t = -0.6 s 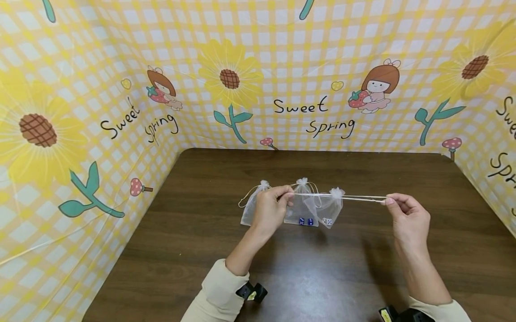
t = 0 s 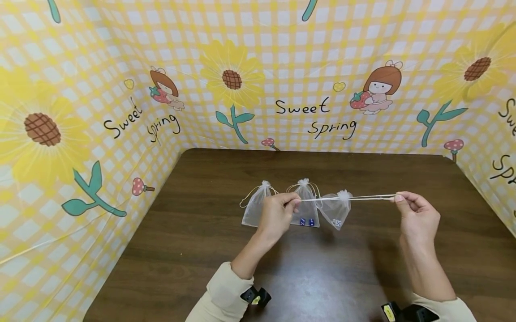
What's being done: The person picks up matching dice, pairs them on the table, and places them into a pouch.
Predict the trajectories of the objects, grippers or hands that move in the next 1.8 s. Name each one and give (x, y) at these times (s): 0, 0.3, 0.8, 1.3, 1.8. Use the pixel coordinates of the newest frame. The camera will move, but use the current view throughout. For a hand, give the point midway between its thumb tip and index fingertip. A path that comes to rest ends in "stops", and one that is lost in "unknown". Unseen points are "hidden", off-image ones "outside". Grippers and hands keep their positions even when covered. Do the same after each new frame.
sheer drawstring pouch with white dice: (337, 210) (346, 215) (352, 217) (343, 210) (342, 209)
left hand: (292, 202) (307, 216) (322, 222) (319, 195) (316, 195)
right hand: (385, 193) (390, 191) (381, 181) (377, 187) (360, 200)

